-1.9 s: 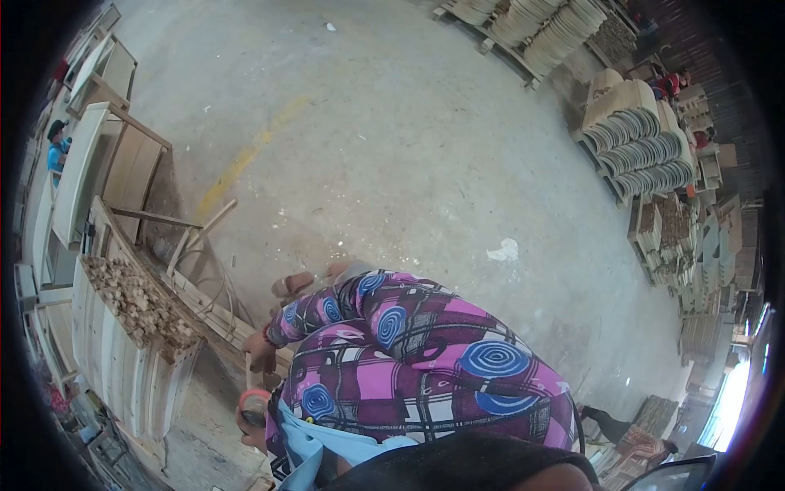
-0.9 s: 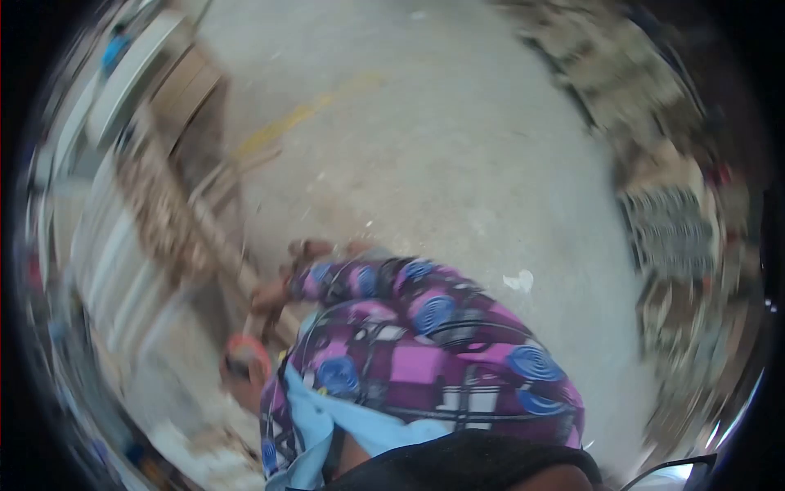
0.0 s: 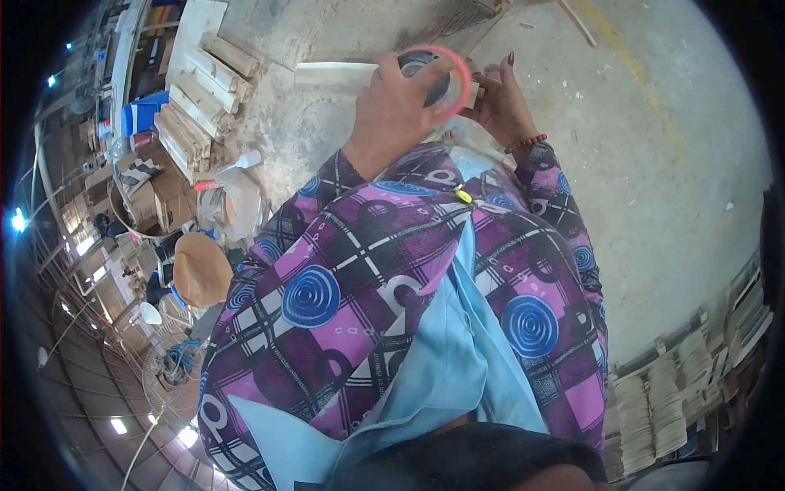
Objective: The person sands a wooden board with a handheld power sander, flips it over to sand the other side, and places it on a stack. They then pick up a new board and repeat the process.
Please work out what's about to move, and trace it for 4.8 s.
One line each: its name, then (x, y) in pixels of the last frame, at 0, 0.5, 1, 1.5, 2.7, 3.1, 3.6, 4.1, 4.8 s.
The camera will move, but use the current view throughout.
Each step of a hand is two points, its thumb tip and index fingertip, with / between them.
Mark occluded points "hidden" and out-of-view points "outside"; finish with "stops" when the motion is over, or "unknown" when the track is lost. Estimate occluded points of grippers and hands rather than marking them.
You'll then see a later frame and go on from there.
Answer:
orange and black handheld power sander: (432, 81) (437, 85) (370, 89) (378, 86) (323, 87) (337, 60) (415, 75) (419, 72) (422, 72)
pale wooden board with holes: (383, 80) (383, 80) (385, 85) (376, 87) (390, 77) (388, 72) (385, 68) stops
left hand: (430, 103)/(448, 61) (434, 106)/(452, 64) (375, 103)/(365, 63) (383, 104)/(379, 64) (337, 95)/(308, 67) (347, 68)/(326, 37) (429, 90)/(430, 59) (432, 86)/(434, 55) (431, 86)/(438, 57)
right hand: (508, 55)/(456, 77) (514, 56)/(455, 78) (464, 71)/(447, 80) (460, 76)/(448, 79) (462, 136)/(460, 86) (452, 119)/(460, 90) (456, 112)/(466, 89) (454, 112)/(466, 91) (456, 111)/(468, 95)

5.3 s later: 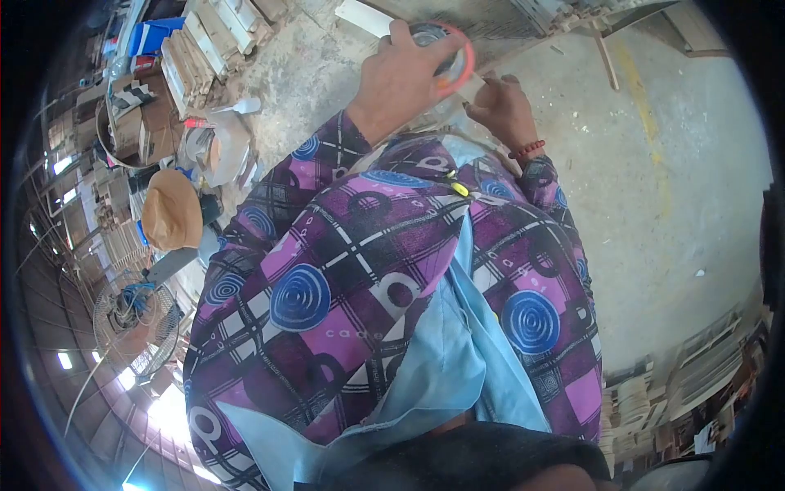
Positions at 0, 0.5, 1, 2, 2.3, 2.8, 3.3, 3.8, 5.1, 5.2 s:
orange and black handheld power sander: (438, 55) (388, 35) (458, 78) (440, 78) (353, 29) (427, 62) (293, 63) (309, 88) (316, 75) (315, 76)
pale wooden board with holes: (411, 37) (426, 53) (422, 53) (413, 65) (407, 64) (427, 76) (424, 83) (387, 81) hidden hidden
left hand: (441, 70)/(462, 45) (395, 50)/(407, 12) (461, 99)/(488, 76) (450, 97)/(463, 66) (370, 35)/(369, 12) (436, 75)/(449, 48) (294, 70)/(280, 40) (315, 97)/(293, 69) (322, 82)/(296, 56) (321, 83)/(295, 56)
right hand: (467, 104)/(483, 92) (471, 102)/(485, 83) (552, 84)/(491, 83) (539, 127)/(526, 122) (538, 133)/(527, 127) (544, 139)/(534, 131) (533, 143)/(533, 131) (494, 126)/(496, 105) unknown

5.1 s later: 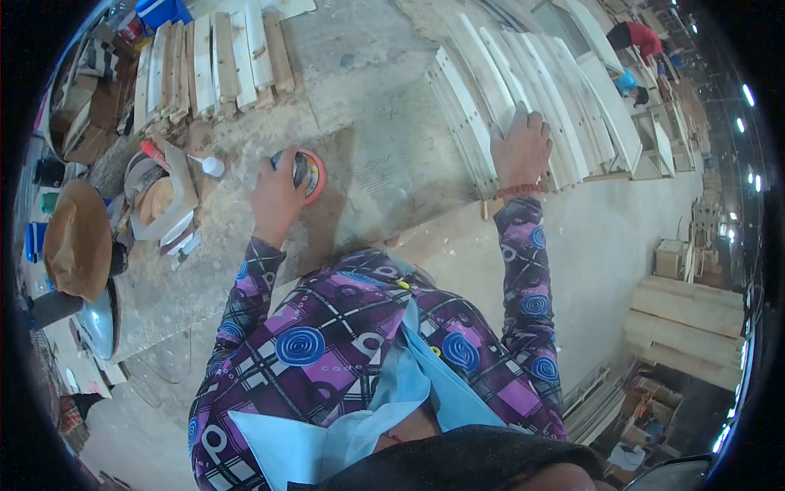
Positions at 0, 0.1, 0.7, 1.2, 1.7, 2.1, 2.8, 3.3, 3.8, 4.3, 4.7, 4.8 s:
orange and black handheld power sander: (300, 174) (300, 174) (298, 173) (303, 176) (310, 180) (314, 178) (245, 71) (231, 48) (209, 62) (273, 63) (296, 81) (267, 70)
pale wooden board with holes: (500, 83) (499, 77) (469, 60) (469, 60) (469, 60) hidden hidden hidden hidden hidden hidden hidden
pale wooden board with holes: (280, 53) (280, 53) (280, 53) (280, 53) (280, 53) (323, 52) (381, 65) (378, 54) (330, 66) (344, 89) (332, 98) (328, 95)
left hand: (301, 182)/(294, 150) (301, 182)/(294, 150) (296, 185)/(294, 150) (315, 194)/(315, 159) (325, 204)/(327, 162) (314, 196)/(317, 158) (272, 93)/(260, 65) (279, 76)/(266, 47) (224, 54)/(212, 21) (284, 58)/(281, 14) (301, 84)/(305, 36) (280, 69)/(279, 27)
right hand: (495, 128)/(518, 110) (492, 125)/(511, 105) (448, 47)/(443, 30) (479, 65)/(480, 45) (272, 77)/(302, 79) (342, 86)/(347, 89) (394, 98)/(407, 104) (388, 86)/(402, 95) (355, 97)/(366, 106) (364, 115)/(372, 128) (348, 112)/(357, 123) (353, 114)/(364, 124)

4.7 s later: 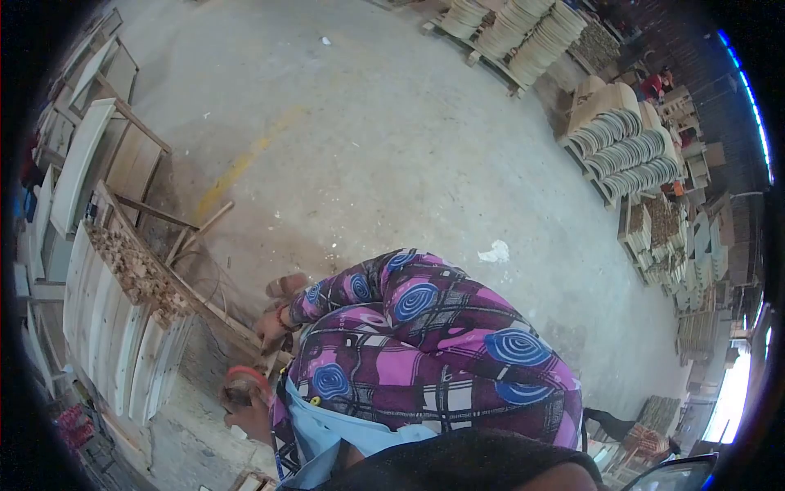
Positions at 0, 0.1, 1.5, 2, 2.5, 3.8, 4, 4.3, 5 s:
orange and black handheld power sander: (245, 389) (240, 403) (232, 402) (227, 454) (250, 452) (249, 436) (245, 431) (241, 433) (249, 444)
pale wooden board with holes: (254, 373) (253, 378) (239, 366) (228, 460) (255, 457) (254, 437) (252, 436) (254, 422) (253, 413)
left hand: (247, 387)/(219, 385) (239, 397)/(213, 398) (231, 396)/(209, 405) (228, 453)/(216, 457) (255, 446)/(238, 451) (254, 441)/(233, 442) (252, 431)/(232, 434) (243, 432)/(228, 435) (249, 426)/(226, 423)
right hand: (261, 355)/(266, 344) (261, 354)/(267, 342) (271, 358)/(267, 351) (262, 415)/(252, 406) (285, 423)/(277, 416) (285, 417)/(278, 408) (285, 414)/(275, 406) (283, 406)/(274, 400) (252, 397)/(253, 387)

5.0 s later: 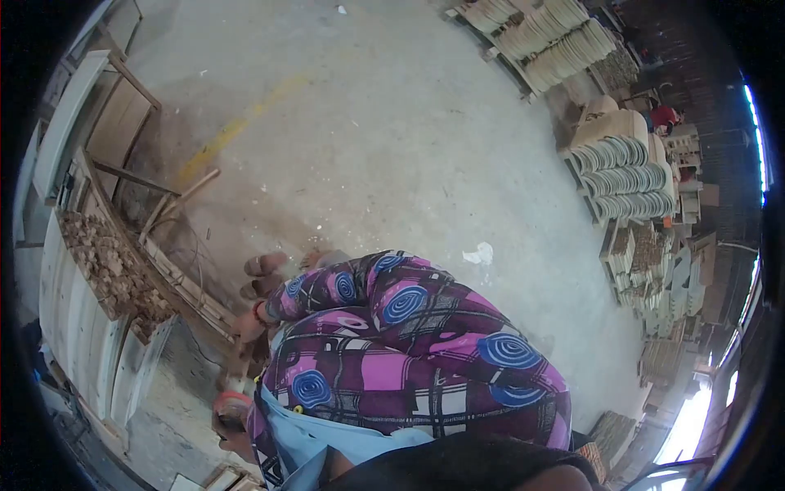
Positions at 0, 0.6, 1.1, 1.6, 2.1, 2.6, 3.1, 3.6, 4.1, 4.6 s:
orange and black handheld power sander: (232, 414) (217, 367) (206, 376) (203, 364) (203, 351) (205, 395) (204, 383) (201, 383) (198, 413) (203, 429)
pale wooden board with holes: (238, 374) (224, 361) (210, 375) (209, 374) (209, 373) (210, 368) (210, 370) (208, 372) (212, 372) (216, 371)
left hand: (230, 390)/(201, 389) (228, 371)/(201, 363) (218, 378)/(191, 370) (216, 367)/(189, 357) (216, 350)/(193, 337) (214, 392)/(189, 389) (212, 382)/(191, 375) (210, 383)/(183, 374) (195, 409)/(184, 418) (192, 428)/(191, 435)
right hand: (230, 351)/(228, 337) (238, 343)/(215, 336) (200, 323)/(205, 328) (204, 321)/(206, 325) (188, 289)/(206, 322) (203, 325)/(210, 333) (206, 321)/(211, 328) (203, 324)/(209, 330) (208, 318)/(210, 323) (211, 314)/(216, 318)

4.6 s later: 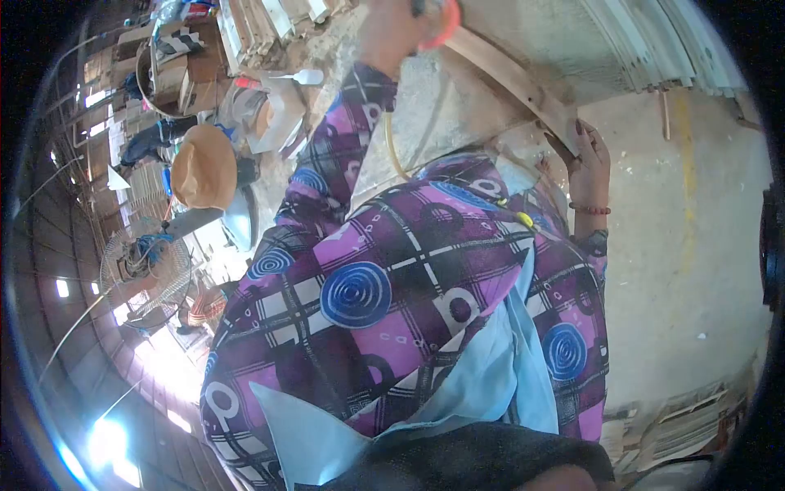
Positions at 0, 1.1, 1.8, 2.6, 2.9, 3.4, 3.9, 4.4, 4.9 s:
orange and black handheld power sander: (432, 17) (509, 82) (392, 39) (423, 15) (459, 34) (452, 27) (453, 31) (459, 33) (522, 84)
pale wooden board with holes: (505, 72) (514, 74) (540, 81) (489, 62) (496, 68) (496, 73) (499, 74) (502, 76) (505, 72)
left hand: (438, 5)/outside (524, 106)/(521, 67) (393, 45)/(360, 6) (442, 16)/outside (470, 43)/(458, 7) (460, 34)/outside (463, 38)/(447, 1) (462, 42)/(449, 4) (530, 104)/(538, 72)
right hand: (582, 128)/(571, 121) (601, 136)/(589, 129) (599, 176)/(601, 149) (551, 139)/(572, 130) (544, 140)/(570, 130) (543, 142)/(564, 135) stops

